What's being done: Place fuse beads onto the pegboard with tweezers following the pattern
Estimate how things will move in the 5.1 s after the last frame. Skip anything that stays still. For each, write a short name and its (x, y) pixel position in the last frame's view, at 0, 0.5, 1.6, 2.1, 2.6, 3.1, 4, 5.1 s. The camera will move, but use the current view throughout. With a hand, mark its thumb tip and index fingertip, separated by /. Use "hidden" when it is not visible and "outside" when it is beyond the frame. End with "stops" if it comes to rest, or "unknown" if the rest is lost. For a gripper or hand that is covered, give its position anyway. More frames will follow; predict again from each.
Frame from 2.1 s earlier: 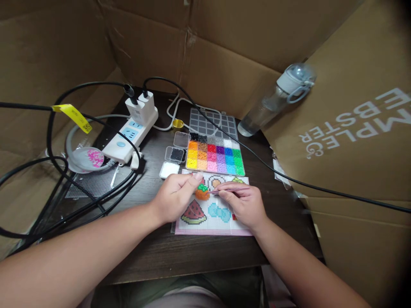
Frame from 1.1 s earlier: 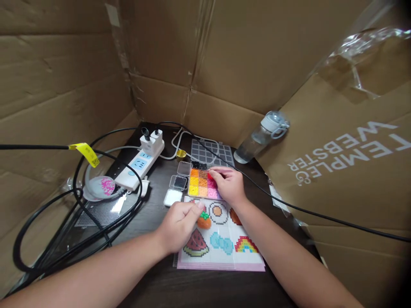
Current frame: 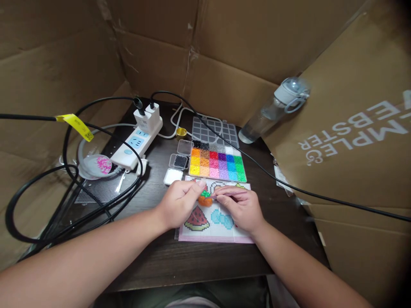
pink tweezers: (225, 194) (225, 194) (225, 194) (234, 161) (226, 150) (233, 198) (233, 199) (235, 162)
right hand: (217, 195)/(214, 197) (217, 196)/(213, 197) (217, 195)/(214, 196) (226, 160)/(221, 162) (219, 149)/(215, 149) (229, 197)/(225, 197) (227, 198)/(224, 199) (228, 160)/(223, 162)

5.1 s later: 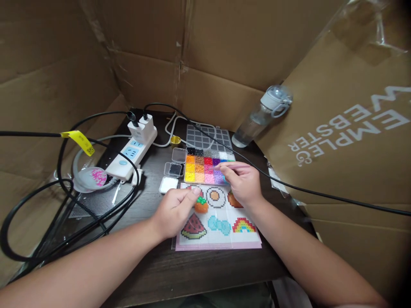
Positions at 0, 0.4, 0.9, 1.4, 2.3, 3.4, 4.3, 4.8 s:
pink tweezers: (228, 168) (218, 164) (227, 172) (227, 203) (227, 202) (219, 165) (227, 199) (228, 198)
right hand: (221, 166)/(217, 168) (214, 161)/(210, 164) (220, 170)/(216, 173) (223, 202)/(219, 203) (222, 201)/(219, 203) (214, 161)/(211, 167) (221, 201)/(218, 200) (222, 199)/(218, 199)

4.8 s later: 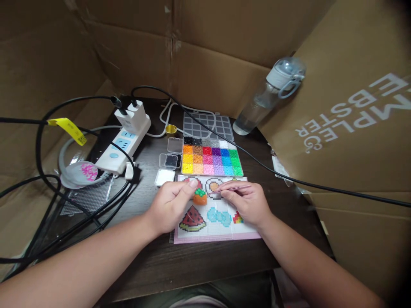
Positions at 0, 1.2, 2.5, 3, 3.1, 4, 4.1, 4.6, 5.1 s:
pink tweezers: (227, 190) (227, 188) (219, 188) (216, 188) (216, 188) (228, 153) (223, 152) (230, 174) (226, 188)
right hand: (221, 191)/(217, 191) (222, 188)/(218, 189) (211, 190)/(207, 189) (207, 189)/(202, 189) (206, 190)/(202, 190) (219, 152)/(215, 154) (214, 151)/(211, 152) (221, 175)/(218, 175) (220, 190)/(216, 190)

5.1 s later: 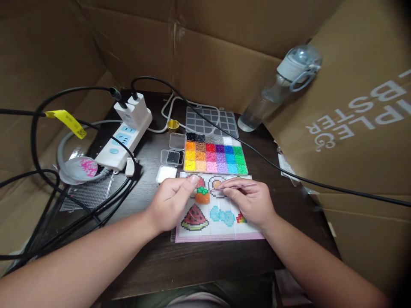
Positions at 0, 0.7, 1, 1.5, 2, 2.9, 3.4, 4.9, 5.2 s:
pink tweezers: (230, 187) (229, 189) (236, 173) (226, 150) (236, 190) (230, 196) (228, 199) (224, 150) (241, 187)
right hand: (223, 189)/(220, 189) (222, 188)/(219, 188) (231, 171)/(226, 172) (219, 149)/(216, 150) (224, 188)/(220, 188) (218, 193)/(216, 190) (217, 194)/(215, 192) (221, 148)/(220, 150) (225, 183)/(224, 181)

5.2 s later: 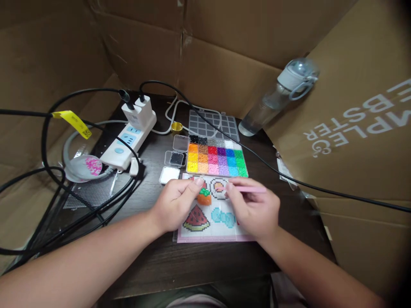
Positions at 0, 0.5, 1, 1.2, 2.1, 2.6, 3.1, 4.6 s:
pink tweezers: (243, 189) (234, 202) (232, 201) (231, 202) (227, 152) (231, 172) (235, 195) (236, 169)
right hand: (227, 185)/(227, 182) (223, 199)/(219, 196) (221, 199)/(216, 196) (221, 199)/(216, 195) (220, 150)/(216, 151) unknown

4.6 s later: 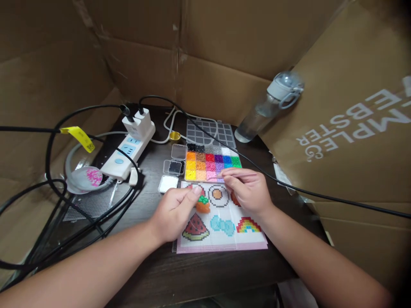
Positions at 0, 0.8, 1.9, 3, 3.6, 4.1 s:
pink tweezers: (232, 176) hidden (229, 205) stops

